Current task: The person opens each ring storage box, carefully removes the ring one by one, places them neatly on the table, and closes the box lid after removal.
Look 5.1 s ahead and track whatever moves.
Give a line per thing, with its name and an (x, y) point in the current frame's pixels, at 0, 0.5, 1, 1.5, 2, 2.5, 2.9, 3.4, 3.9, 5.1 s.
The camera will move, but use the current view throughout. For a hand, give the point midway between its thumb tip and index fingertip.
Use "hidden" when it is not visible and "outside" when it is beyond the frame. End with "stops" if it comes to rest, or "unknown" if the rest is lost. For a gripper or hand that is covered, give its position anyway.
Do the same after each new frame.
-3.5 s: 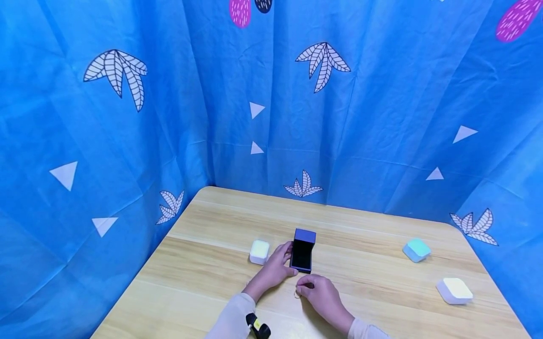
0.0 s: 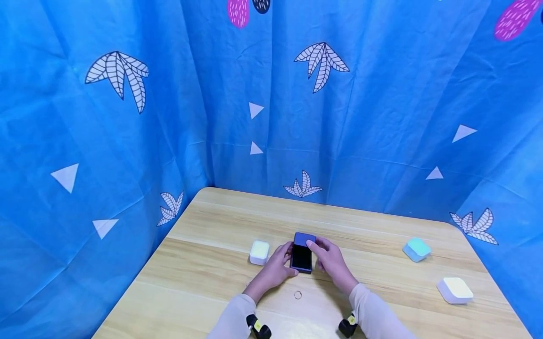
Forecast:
left hand: (292, 258) (292, 258) (292, 258) (292, 258) (292, 259) (292, 259) (294, 257) (298, 248) (307, 241) (365, 252)
right hand: (307, 240) (307, 244) (306, 251) (305, 254) (305, 256) (304, 256) (304, 257) (309, 253) (330, 252) (389, 260)

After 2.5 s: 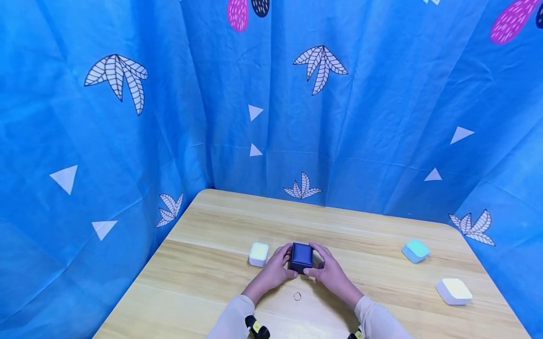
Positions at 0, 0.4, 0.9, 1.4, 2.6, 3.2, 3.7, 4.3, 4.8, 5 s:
left hand: (292, 260) (293, 257) (297, 248) (306, 242) (364, 252) (396, 264) (419, 276) (441, 285) (442, 289) (443, 292)
right hand: (304, 257) (303, 257) (308, 254) (329, 253) (388, 260) (427, 269) (454, 279) (467, 291) (464, 294) (461, 294)

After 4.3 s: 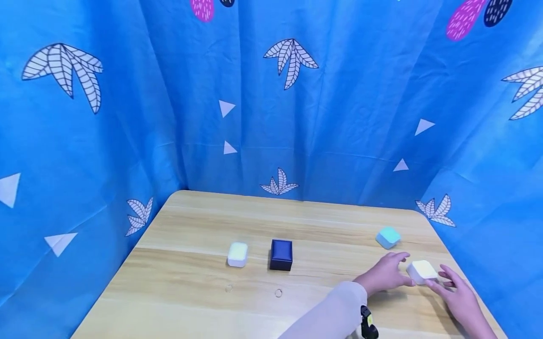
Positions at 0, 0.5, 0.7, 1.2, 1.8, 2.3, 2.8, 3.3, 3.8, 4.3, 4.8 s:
white ring box: (422, 272) (421, 272) (420, 272) (414, 271) (408, 271) (400, 270) (386, 267) (373, 263) (361, 262) (350, 262) (338, 261)
left hand: (411, 269) (413, 273) (414, 276) (409, 274) (405, 272) (399, 271) (384, 268) (370, 264) (357, 261) (345, 261) (332, 262)
right hand: (434, 272) (431, 276) (428, 276) (423, 275) (416, 276) (408, 276) (394, 273) (380, 269) (368, 268) (356, 267) (343, 266)

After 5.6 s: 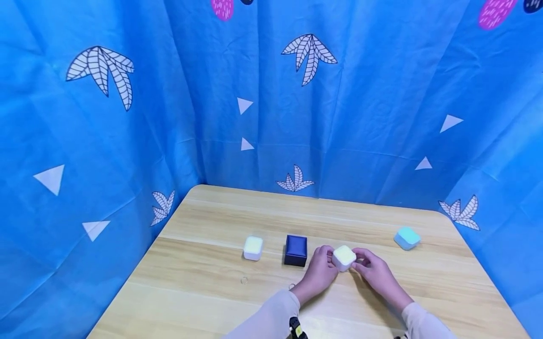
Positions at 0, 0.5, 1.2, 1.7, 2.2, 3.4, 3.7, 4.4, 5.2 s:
right hand: (350, 259) (347, 254) (340, 251) (339, 250) (341, 251) (341, 257) (341, 256) (342, 251) (344, 245)

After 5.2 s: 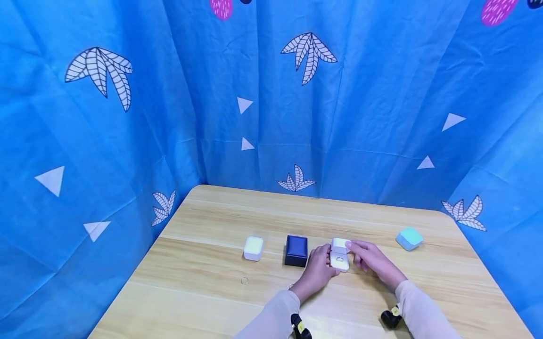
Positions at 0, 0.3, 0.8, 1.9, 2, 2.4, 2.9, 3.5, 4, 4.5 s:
right hand: (344, 246) (346, 245) (354, 246) (339, 260) stops

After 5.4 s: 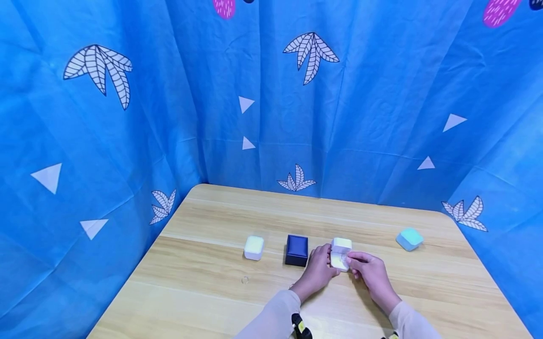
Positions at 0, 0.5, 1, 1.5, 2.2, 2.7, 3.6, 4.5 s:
thin metal ring: (344, 260) (346, 267) (344, 283) (340, 291) stops
right hand: (344, 259) (346, 267) (343, 280) (339, 289) (338, 292) (340, 291) (350, 253) (345, 243)

